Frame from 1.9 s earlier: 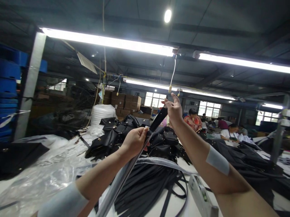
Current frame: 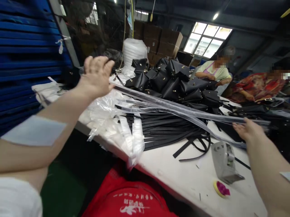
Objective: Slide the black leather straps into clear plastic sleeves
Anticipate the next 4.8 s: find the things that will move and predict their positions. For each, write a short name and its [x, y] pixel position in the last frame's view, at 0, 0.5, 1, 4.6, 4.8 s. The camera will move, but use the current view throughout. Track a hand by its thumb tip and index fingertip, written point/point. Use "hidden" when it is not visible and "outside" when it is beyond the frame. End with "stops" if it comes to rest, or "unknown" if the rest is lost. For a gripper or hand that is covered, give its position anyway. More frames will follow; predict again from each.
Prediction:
black leather straps: [174, 107] [165, 111] [165, 111] hidden hidden
clear plastic sleeve: [174, 107] [165, 111] [165, 111] hidden hidden
clear plastic sleeve: hidden [137, 145] [136, 150] hidden [149, 157]
left hand: [118, 82]/[110, 67] [129, 155]/[131, 156] [125, 158]/[126, 160] unknown
right hand: [234, 112]/[226, 116] [145, 142]/[148, 138] [143, 138]/[144, 143] [216, 186]/[224, 185] [211, 176]/[217, 172]

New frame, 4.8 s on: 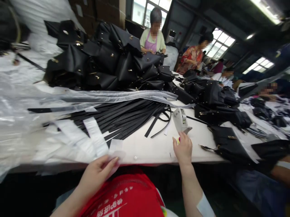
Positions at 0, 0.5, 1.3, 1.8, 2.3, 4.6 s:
clear plastic sleeve: [114, 156] [109, 164] [108, 169] [108, 169] [108, 167] [84, 176]
left hand: [119, 160]/[116, 168] [114, 168]/[112, 178] [110, 172]/[112, 177] [111, 174]/[113, 180] [106, 176]/[110, 172] [84, 181]/[96, 181]
right hand: [174, 139]/[177, 133] [119, 158]/[118, 153] [116, 158]/[119, 156] [113, 160]/[118, 161] [114, 155]/[119, 152] [118, 103]/[117, 105]

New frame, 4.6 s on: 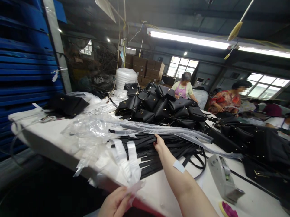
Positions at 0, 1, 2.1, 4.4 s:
clear plastic sleeve: [132, 191] [132, 184] [140, 183] [154, 184]
black leather straps: [153, 139] [167, 151] [187, 162] [172, 167]
left hand: [134, 196]/[137, 203] [133, 192]/[137, 194] [133, 197]/[141, 193] [149, 188]/[152, 194]
right hand: [155, 134]/[154, 136] [166, 147]/[167, 150] [177, 158]/[177, 156] [162, 171]/[160, 176]

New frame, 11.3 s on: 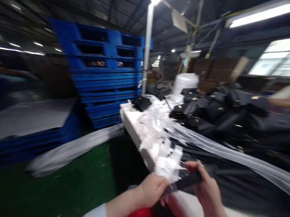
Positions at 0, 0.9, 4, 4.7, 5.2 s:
clear plastic sleeve: [167, 190] [201, 165] [237, 152] [237, 152] hidden
black leather straps: [195, 177] [254, 163] [237, 152] [237, 152] hidden
left hand: [172, 181]/[173, 204] [261, 156]/[243, 171] [181, 178]/[183, 174] [204, 214]/[203, 215] outside
right hand: [191, 158]/[183, 162] outside/[284, 157] outside outside [197, 181]/[195, 174]

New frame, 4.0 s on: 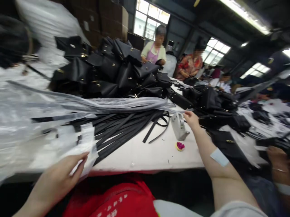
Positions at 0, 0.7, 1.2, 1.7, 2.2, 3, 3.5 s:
clear plastic sleeve: hidden hidden hidden [73, 167] [53, 193] outside outside
left hand: [87, 161]/[90, 154] [120, 161]/[122, 160] [110, 190]/[114, 186] [70, 192]/[78, 185] [61, 163]/[68, 165] outside unknown
right hand: [184, 114]/[185, 114] [177, 150]/[180, 146] [108, 145]/[105, 141] [88, 146]/[86, 148] outside [76, 142]/[77, 142] [44, 189]/[43, 198]

